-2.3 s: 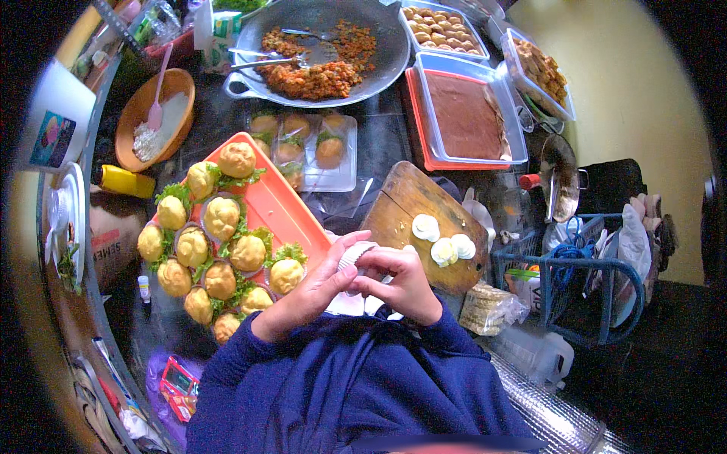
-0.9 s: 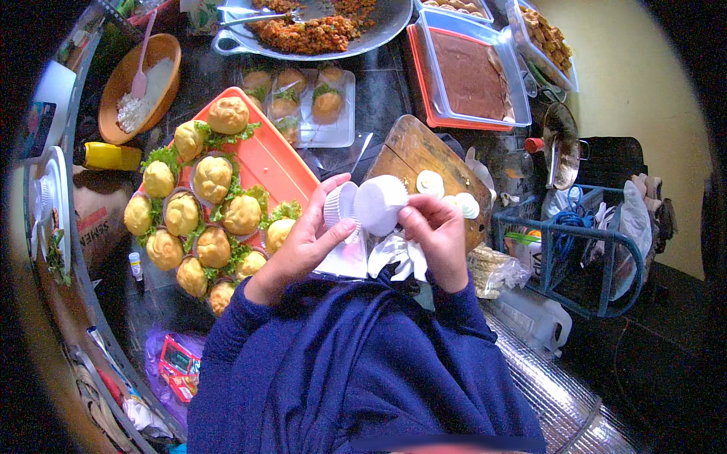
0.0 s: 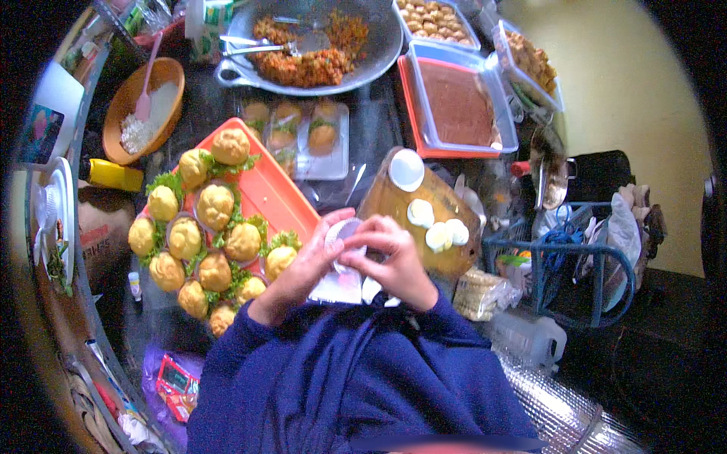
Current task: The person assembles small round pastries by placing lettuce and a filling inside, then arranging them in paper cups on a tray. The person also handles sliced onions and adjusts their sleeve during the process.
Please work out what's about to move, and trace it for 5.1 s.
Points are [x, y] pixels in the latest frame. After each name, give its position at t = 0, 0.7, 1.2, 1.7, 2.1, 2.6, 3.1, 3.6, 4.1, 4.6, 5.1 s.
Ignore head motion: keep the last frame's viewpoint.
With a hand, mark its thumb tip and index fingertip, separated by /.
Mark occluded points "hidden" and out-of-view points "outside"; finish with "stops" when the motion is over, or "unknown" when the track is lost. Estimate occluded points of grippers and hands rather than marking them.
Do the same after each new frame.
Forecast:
stack of white paper cups: [341, 236] [335, 238] [328, 229] [326, 235] [331, 239] [337, 240] [344, 239] [344, 242] [343, 244] [329, 238] [327, 236]
white paper cup: hidden hidden hidden hidden [349, 239] [438, 187] stops
white paper cup: hidden hidden hidden hidden hidden hidden hidden hidden hidden [348, 242] [381, 205]
left hand: [341, 241]/[350, 211] [343, 257]/[346, 211] [332, 249]/[331, 200] [337, 253]/[329, 204] [343, 258]/[336, 207] [335, 252]/[333, 206] [338, 248]/[345, 210] [340, 262]/[346, 214] [341, 264]/[343, 212] [337, 257]/[334, 209] [322, 244]/[323, 205]
right hand: [344, 261]/[347, 245] [339, 261]/[338, 246] [338, 251]/[334, 237] [330, 255]/[338, 233] [359, 257]/[365, 228] [431, 196]/[438, 186] [336, 269]/[340, 250] [340, 274]/[343, 254] [344, 269]/[343, 257] [361, 266]/[364, 260] [382, 232]/[390, 228]

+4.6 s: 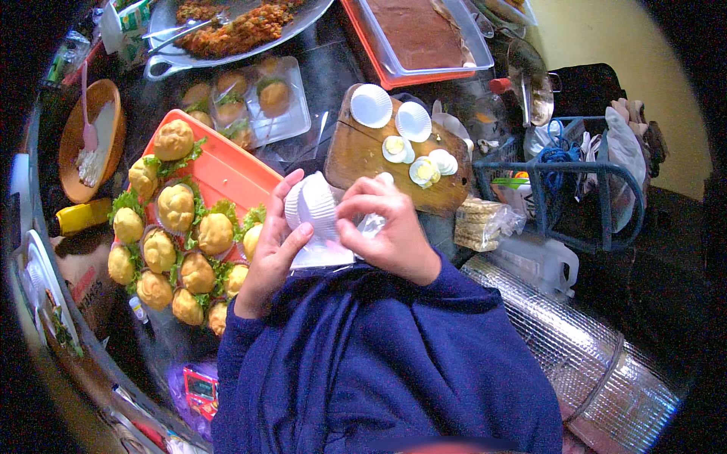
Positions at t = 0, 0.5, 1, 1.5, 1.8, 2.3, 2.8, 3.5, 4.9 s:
stack of white paper cups: [300, 204] [296, 202] [305, 200] [305, 200] [305, 202] [298, 207] [170, 227] [234, 221] [222, 262]
white paper cup: [319, 204] [350, 152] stops
white paper cup: hidden hidden hidden hidden hidden [314, 196] [272, 187] [243, 186] [243, 186]
left hand: [312, 223]/[298, 170] [292, 214]/[286, 168] [296, 218]/[302, 168] [296, 217]/[301, 169] [304, 221]/[301, 169] [306, 223]/[303, 172] [158, 246]/[147, 203] [226, 233]/[219, 189] [208, 263]/[212, 227]
right hand: [341, 226]/[343, 218] [359, 181]/[366, 175] [304, 219]/[310, 204] [312, 217]/[314, 204] [323, 211]/[314, 202] [317, 224]/[326, 201] [286, 204]/[273, 187] [372, 178]/[375, 166] [190, 156]/[187, 117]

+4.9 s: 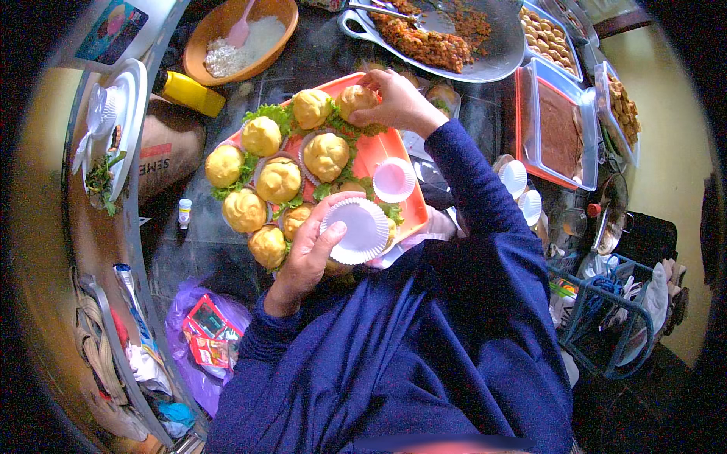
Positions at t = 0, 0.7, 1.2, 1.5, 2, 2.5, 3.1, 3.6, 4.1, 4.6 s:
stack of white paper cups: [354, 230] [374, 149] [378, 133] stops
round pastry with lettuce and filling: [357, 104] [456, 95] [503, 155] [488, 163] [449, 212] [447, 214] [445, 218] [445, 220] stops
left hand: [344, 223]/[357, 195] [359, 134]/[381, 122] [369, 122]/[387, 97] [369, 132]/[387, 103] [448, 201]/[450, 171] [422, 195]/[434, 183] [448, 236]/[439, 192] [444, 235]/[434, 193] [436, 230]/[432, 194] [430, 227]/[428, 192]
right hand: [350, 119]/[361, 86] [451, 95]/[443, 80] [501, 161]/[488, 133] [479, 172]/[473, 135] [444, 219]/[441, 169] [458, 220]/[470, 193] [446, 237]/[452, 217] [443, 240]/[451, 220] [507, 228]/[517, 219] [498, 225]/[514, 220]

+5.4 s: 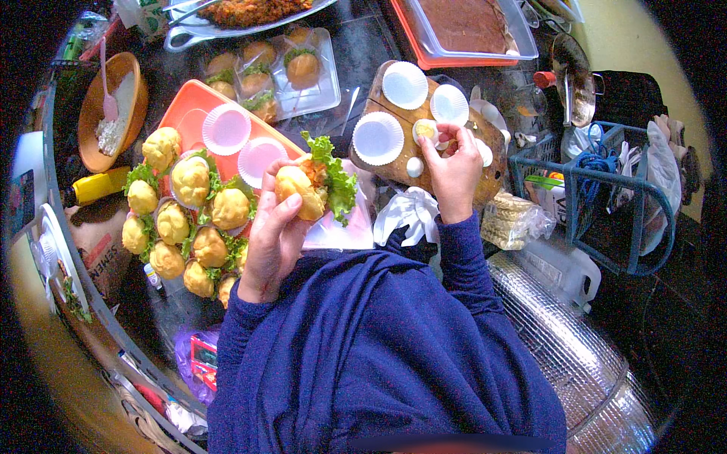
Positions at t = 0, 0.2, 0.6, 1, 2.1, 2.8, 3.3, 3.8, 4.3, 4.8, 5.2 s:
round pastry with lettuce and filling: [304, 190] [304, 190] [302, 190] [306, 192] [303, 203] [304, 202] [302, 193] [308, 190] [349, 182] [411, 138] [390, 140]
boiled egg slice: [426, 132] [424, 131] [424, 133] [393, 156] [322, 190] [319, 202] hidden hidden hidden hidden hidden
right hand: [422, 138]/[439, 130] [420, 136]/[434, 125] [419, 133]/[428, 128] [389, 166]/[394, 153] [323, 197]/[331, 179] [325, 178]/[320, 171] [317, 216]/[324, 179] [316, 212]/[340, 150] [343, 205]/[358, 162] [410, 147]/[416, 123] [387, 150]/[404, 123]

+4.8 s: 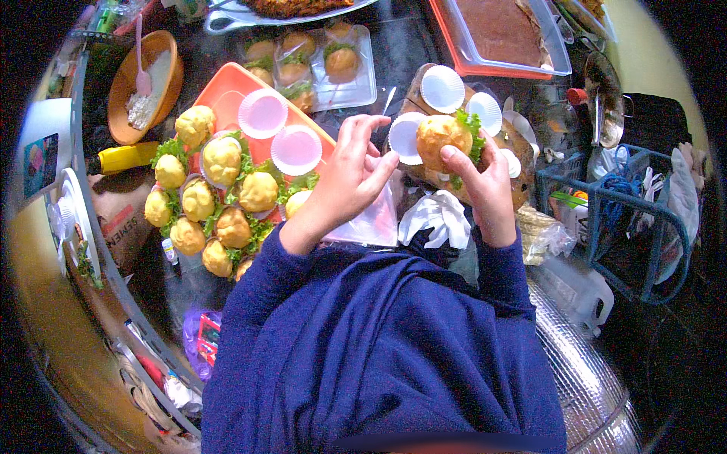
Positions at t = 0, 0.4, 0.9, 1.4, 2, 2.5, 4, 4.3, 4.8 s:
white paper cup: [407, 137] [404, 140] [374, 153] [352, 161] [342, 152] [327, 149] hidden [209, 105] hidden
round pastry with lettuce and filling: [445, 141] [423, 141] [399, 144] [385, 153] [377, 148] [363, 147] [222, 88] [231, 94] [232, 93]
left hand: [395, 156]/[386, 122] [396, 135]/[382, 133] [363, 133]/[372, 117] [342, 138]/[366, 120] [339, 138]/[369, 117] [351, 154]/[364, 117] [211, 192]/[205, 156] [174, 227]/[161, 204] [209, 253]/[208, 239]
right hand: [444, 150]/[450, 127] [420, 150]/[438, 126] [398, 163]/[417, 118] [391, 170]/[399, 122] [384, 153]/[388, 106] [382, 171]/[388, 109] [230, 108]/[206, 73] [239, 115]/[212, 76] [242, 112]/[215, 73]

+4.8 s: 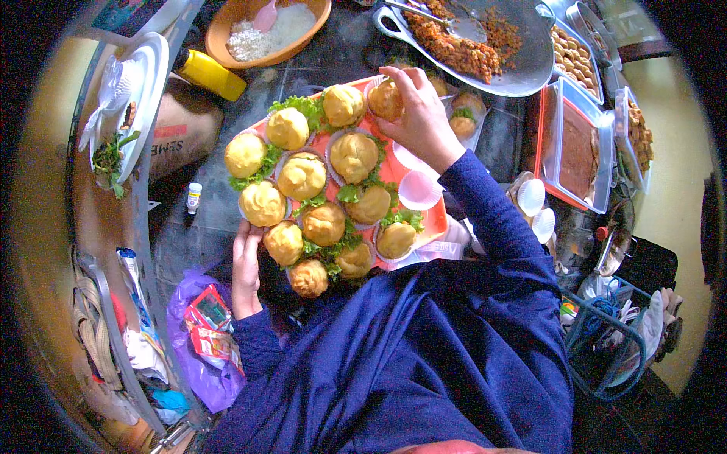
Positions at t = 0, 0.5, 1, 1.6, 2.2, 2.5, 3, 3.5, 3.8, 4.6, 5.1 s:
round pastry with lettuce and filling: [343, 106] [343, 106] [337, 106] [334, 111] [359, 63] [389, 162] [432, 233] [439, 232] [439, 234] [442, 243] [443, 245]
left hand: [254, 226]/[254, 210] [258, 223]/[257, 208] [258, 224]/[256, 209] [258, 223]/[259, 210] [226, 222]/[220, 206] [306, 219]/[300, 165] [447, 237]/[438, 203] [454, 231]/[445, 209] [449, 224]/[449, 210] [450, 230]/[451, 224] [450, 237]/[453, 221]
right hand: [380, 119]/[384, 69] [379, 120]/[386, 68] [343, 112]/[349, 81] [330, 126]/[340, 96] [354, 70]/[361, 61] [393, 171]/[391, 134] [439, 245]/[446, 223] [455, 238]/[457, 216] [458, 238]/[459, 221] [460, 242]/[465, 231] [452, 243]/[464, 224]

